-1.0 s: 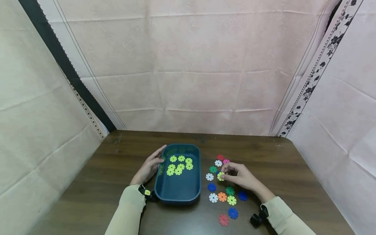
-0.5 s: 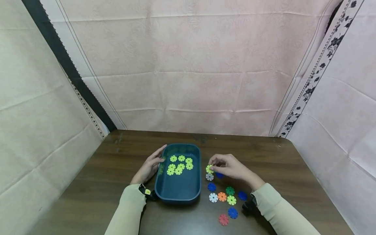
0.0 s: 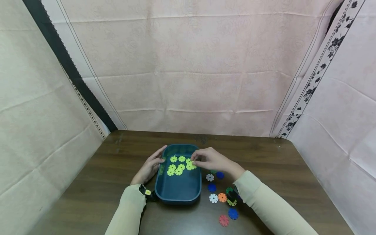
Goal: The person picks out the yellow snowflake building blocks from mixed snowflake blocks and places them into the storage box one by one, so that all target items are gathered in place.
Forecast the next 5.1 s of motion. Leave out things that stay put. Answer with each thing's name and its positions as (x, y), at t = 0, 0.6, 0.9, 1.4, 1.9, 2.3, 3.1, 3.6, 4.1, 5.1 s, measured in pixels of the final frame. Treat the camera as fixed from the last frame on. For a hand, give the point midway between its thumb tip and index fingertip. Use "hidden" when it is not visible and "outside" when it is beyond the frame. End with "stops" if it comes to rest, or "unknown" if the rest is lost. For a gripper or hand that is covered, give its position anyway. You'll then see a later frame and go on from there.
yellow snowflake block: (193, 165) (187, 172) stops
right hand: (191, 163) (183, 170) (183, 170) (180, 167) (177, 165) (181, 162) (189, 161) (198, 161) (212, 166) (227, 197)

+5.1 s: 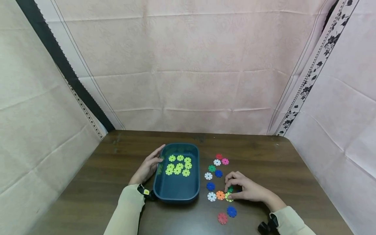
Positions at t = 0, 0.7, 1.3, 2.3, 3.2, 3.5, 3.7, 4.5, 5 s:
yellow snowflake block: (229, 197) (228, 193) (229, 189) (229, 189) (224, 183) (213, 177) (199, 175) (170, 181) (168, 181)
right hand: (226, 195) (227, 193) (227, 189) (228, 185) (222, 180) (210, 175) (196, 173) (167, 179) (166, 177)

